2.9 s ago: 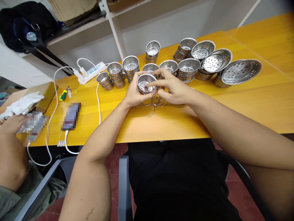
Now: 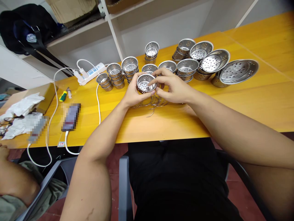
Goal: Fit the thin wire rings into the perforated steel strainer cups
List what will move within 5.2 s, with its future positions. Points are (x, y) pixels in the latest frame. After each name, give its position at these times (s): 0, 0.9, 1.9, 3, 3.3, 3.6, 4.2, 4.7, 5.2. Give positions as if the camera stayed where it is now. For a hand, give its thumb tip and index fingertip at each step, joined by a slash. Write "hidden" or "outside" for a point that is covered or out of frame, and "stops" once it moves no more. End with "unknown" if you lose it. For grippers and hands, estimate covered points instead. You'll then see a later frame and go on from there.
perforated steel strainer cup: (146, 84) (162, 83) (186, 90) (189, 90) stops
perforated steel strainer cup: (103, 80) (103, 80) (103, 80) (103, 79) (103, 79) (102, 78) (106, 71) (128, 75) (137, 75)
thin wire ring: hidden hidden hidden hidden hidden (145, 101) (143, 94) (147, 83) (151, 75)
left hand: (152, 97)/(147, 75) (157, 99)/(153, 75) (134, 76)/(130, 82) (108, 80)/(95, 74) (109, 80)/(97, 76) (109, 78)/(98, 75) (117, 71)/(101, 63) (140, 82)/(124, 64) (143, 87)/(132, 64)
right hand: (151, 93)/(146, 88) (161, 94)/(156, 76) (171, 93)/(171, 83) (149, 106)/(145, 105) (148, 104)/(148, 106) (147, 103)/(148, 106) (147, 95)/(146, 95) (146, 89)/(148, 86) (153, 78)/(154, 79)

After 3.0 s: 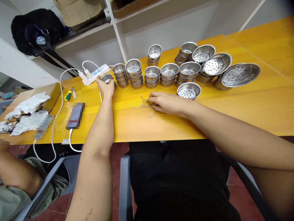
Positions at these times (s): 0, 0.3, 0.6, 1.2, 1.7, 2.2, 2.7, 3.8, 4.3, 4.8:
perforated steel strainer cup: (107, 79) (107, 80) (106, 79) (111, 72) (132, 77) (141, 76) (140, 81) (153, 86) stops
thin wire ring: hidden hidden (147, 102) (146, 94) (150, 84) (154, 77) (154, 78) (158, 81) (155, 84) (156, 85)
left hand: (111, 81)/(99, 75) (112, 81)/(102, 77) (113, 79)/(102, 76) (121, 72)/(106, 65) (143, 83)/(128, 65) (146, 88)/(136, 66) (149, 89)/(137, 68) (160, 101)/(153, 75) (158, 98)/(153, 78) (159, 96)/(155, 78)
right hand: (151, 106)/(148, 106) (150, 104)/(151, 107) (150, 103)/(151, 106) (150, 95)/(149, 96) (149, 90)/(151, 88) (156, 80)/(157, 81) (157, 80)/(157, 80) (154, 82)/(158, 83) (152, 89)/(154, 88) (152, 93)/(159, 88)

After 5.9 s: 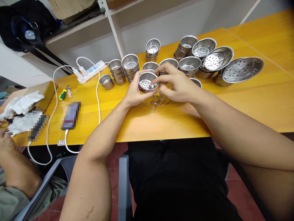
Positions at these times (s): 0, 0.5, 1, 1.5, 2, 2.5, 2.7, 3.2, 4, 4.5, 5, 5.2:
perforated steel strainer cup: (148, 82) (148, 82) (159, 80) (193, 81) (193, 84) (193, 83) (196, 82) stops
perforated steel strainer cup: (106, 80) (106, 80) (106, 80) (106, 80) (106, 80) (106, 80) (106, 80) (106, 79) (105, 78) (125, 71) (140, 79) (143, 81)
thin wire ring: hidden hidden hidden hidden hidden hidden hidden hidden (149, 99) (149, 89) (149, 78) (149, 77)
left hand: (155, 91)/(149, 69) (155, 92)/(150, 71) (158, 97)/(150, 65) (153, 93)/(153, 76) (153, 94)/(154, 78) (153, 93)/(154, 79) (133, 74)/(131, 74) unknown
right hand: (157, 87)/(147, 86) (154, 92)/(145, 86) (155, 92)/(150, 69) (185, 92)/(183, 73) (187, 94)/(183, 72) (186, 94)/(186, 72) (188, 84)/(195, 63) (163, 104)/(156, 100) (153, 102)/(153, 105) (151, 89)/(150, 91) (150, 79)/(150, 80) (150, 79)/(149, 79)

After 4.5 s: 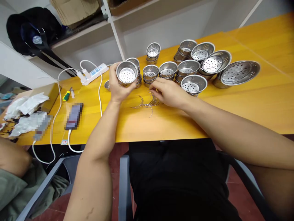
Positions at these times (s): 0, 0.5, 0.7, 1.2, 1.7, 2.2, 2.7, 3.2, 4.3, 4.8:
perforated steel strainer cup: (127, 74) (141, 82) (143, 84) (145, 82) (145, 83) (148, 85) (150, 86) (148, 86) (148, 86) (146, 82)
thin wire ring: (150, 91) (150, 81) (150, 79) (152, 78) (151, 79) (152, 80) (154, 80) (151, 83) (152, 85) (151, 80)
left hand: (134, 81)/(120, 65) (149, 90)/(139, 72) (150, 93)/(144, 73) (148, 93)/(145, 72) (152, 95)/(146, 74) (154, 96)/(149, 75) (156, 101)/(152, 76) (154, 98)/(150, 77) (154, 96)/(151, 78) (151, 93)/(147, 73)
right hand: (151, 91)/(151, 93) (150, 82)/(150, 82) (150, 82)/(149, 81) (150, 78)/(152, 81) (151, 79)/(153, 80) (150, 80)/(153, 82) (151, 79)/(152, 81) (150, 84)/(150, 83) (146, 91)/(153, 89) (149, 86)/(151, 81)

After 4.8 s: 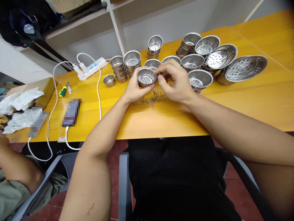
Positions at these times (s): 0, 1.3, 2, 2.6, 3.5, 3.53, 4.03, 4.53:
perforated steel strainer cup: (147, 77) (148, 78) (153, 77) (209, 69) (200, 77) (200, 77) (204, 75) (200, 76)
left hand: (152, 89)/(147, 68) (153, 90)/(149, 66) (153, 94)/(149, 64) (153, 91)/(152, 70) (153, 90)/(152, 72) (153, 90)/(152, 73) (153, 87)/(152, 81) (143, 78)/(141, 80)
right hand: (151, 81)/(153, 76) (151, 89)/(143, 82) (149, 90)/(149, 60) (197, 84)/(203, 59) (189, 93)/(193, 63) (189, 93)/(193, 63) (188, 92)/(197, 57) (188, 94)/(191, 63)

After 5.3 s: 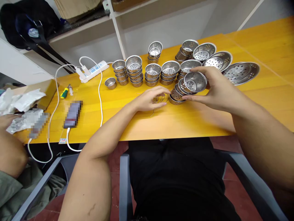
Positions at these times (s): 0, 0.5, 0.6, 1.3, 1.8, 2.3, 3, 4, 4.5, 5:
perforated steel strainer cup: (179, 95) (178, 94) (178, 94) (177, 94) (177, 93) (176, 93) (177, 93) (188, 92) (195, 90) hidden
perforated steel strainer cup: (184, 88) (182, 88) (182, 89) (181, 89) (182, 88) (181, 88) (181, 87) (193, 86) (201, 84) (202, 85)
perforated steel strainer cup: (195, 82) (192, 82) (190, 83) (188, 83) (189, 82) (187, 82) (188, 80) (204, 78) (213, 76) (214, 76)
perforated steel strainer cup: (175, 100) (176, 100) (176, 100) (175, 100) (175, 99) (174, 99) (174, 99) (184, 97) (191, 96) hidden
left hand: (165, 104)/(171, 95) (165, 106)/(172, 98) (165, 106)/(173, 98) (164, 106)/(171, 97) (164, 105)/(172, 93) (163, 104)/(171, 91) (163, 105)/(173, 92) (161, 105)/(168, 95) (159, 102)/(165, 92) (122, 66)/(117, 66)
right hand: (181, 97)/(186, 70) (178, 97)/(184, 71) (179, 97)/(182, 71) (175, 97)/(177, 72) (179, 97)/(179, 71) (177, 95)/(177, 70) (177, 92)/(177, 71) (186, 99)/(197, 65) (192, 99)/(211, 58) (167, 107)/(162, 97)

